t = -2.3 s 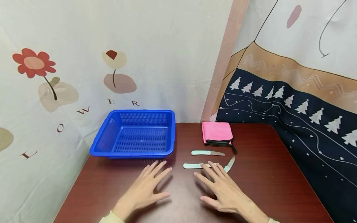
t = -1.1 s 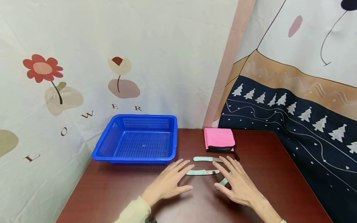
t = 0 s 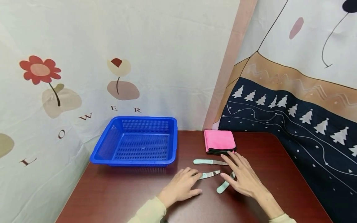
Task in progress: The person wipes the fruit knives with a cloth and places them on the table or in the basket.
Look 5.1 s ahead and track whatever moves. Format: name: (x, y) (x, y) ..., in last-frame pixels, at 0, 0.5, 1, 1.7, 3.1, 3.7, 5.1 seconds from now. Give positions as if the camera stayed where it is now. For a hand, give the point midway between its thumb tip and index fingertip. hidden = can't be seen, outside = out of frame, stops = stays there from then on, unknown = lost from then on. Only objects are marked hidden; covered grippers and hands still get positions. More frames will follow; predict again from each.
fruit knife with mint-green handle: (204, 176) (204, 177) (199, 177) (189, 176) (175, 181) (176, 180) (177, 177)
left hand: (197, 183) (196, 180) (190, 180) (182, 179) (167, 184) (168, 183) (168, 180)
right hand: (217, 165) (217, 163) (217, 161) (217, 153) (207, 139) (205, 140) (213, 139)

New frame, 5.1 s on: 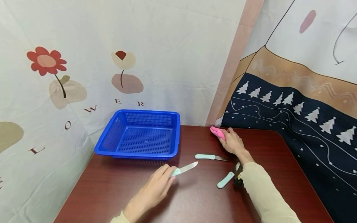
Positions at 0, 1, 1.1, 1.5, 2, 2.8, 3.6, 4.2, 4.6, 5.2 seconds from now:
fruit knife with mint-green handle: (178, 172) (182, 158) (183, 157) (183, 154) (183, 156) (187, 155) (187, 157) (184, 160) (186, 159) (187, 156)
pink cloth with black trim: (220, 134) (227, 137) (225, 140) (210, 151) (201, 157) (209, 152) (211, 150) (200, 157) (204, 155) (215, 148)
left hand: (170, 174) (174, 160) (174, 159) (177, 155) (178, 156) stops
right hand: (216, 135) (223, 141) (221, 144) (208, 155) (196, 164) (204, 157) (208, 155) (195, 163) (199, 161) (210, 155)

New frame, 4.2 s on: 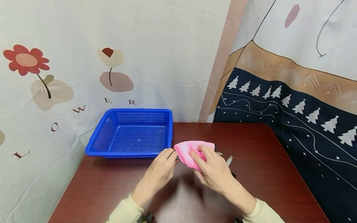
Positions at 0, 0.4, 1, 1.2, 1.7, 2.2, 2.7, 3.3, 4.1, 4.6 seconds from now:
pink cloth with black trim: (193, 153) (196, 151) (208, 144) (215, 141) (220, 141) (195, 151) (188, 156) (189, 153) (202, 145) (216, 139)
right hand: (188, 160) (192, 157) (203, 150) (210, 147) (216, 146) (193, 156) (183, 163) (184, 160) (197, 151) (210, 144)

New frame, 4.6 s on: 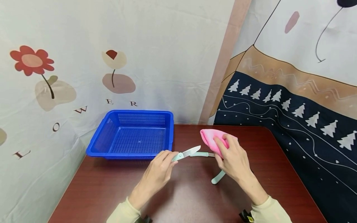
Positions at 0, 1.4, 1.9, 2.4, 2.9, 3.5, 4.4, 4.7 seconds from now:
fruit knife with mint-green handle: (181, 155) (176, 159) (181, 155) (180, 155) (180, 155) (173, 158) (178, 155) (179, 154)
pink cloth with black trim: (216, 141) (193, 154) (200, 148) (215, 139) (216, 140) (192, 156) (197, 152) (202, 148)
right hand: (211, 146) (189, 161) (197, 155) (211, 144) (213, 145) (189, 164) (193, 158) (198, 155)

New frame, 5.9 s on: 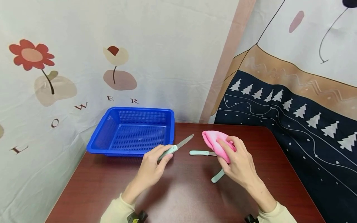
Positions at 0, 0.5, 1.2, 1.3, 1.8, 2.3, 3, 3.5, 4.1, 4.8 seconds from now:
fruit knife with mint-green handle: (173, 149) (173, 148) (179, 150) (181, 151) (183, 156) (184, 157) (183, 156) (183, 157) (183, 156) (173, 169)
pink cloth with black trim: (218, 144) (220, 144) (211, 149) (210, 150) (194, 162) (192, 161) (205, 150) (219, 141) (210, 145) (190, 156)
left hand: (168, 151) (168, 151) (175, 155) (176, 157) (179, 160) (177, 163) (177, 164) (178, 164) (177, 163) (174, 166)
right hand: (214, 149) (214, 148) (206, 156) (205, 157) (191, 170) (188, 169) (201, 156) (214, 147) (206, 152) (185, 163)

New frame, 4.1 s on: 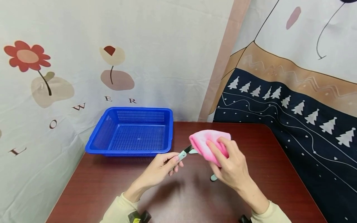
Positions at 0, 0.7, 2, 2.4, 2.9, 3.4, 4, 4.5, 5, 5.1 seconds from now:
fruit knife with mint-green handle: (182, 155) (172, 169) (182, 156) (182, 157) (181, 155) (170, 170) (181, 159) stops
pink cloth with black trim: (209, 144) (189, 155) (211, 140) (219, 138) (206, 145) (188, 159) (198, 151) (205, 144) (210, 141) (213, 140)
right hand: (205, 150) (184, 162) (206, 146) (214, 143) (203, 152) (185, 167) (194, 157) (200, 151) (205, 146) (208, 145)

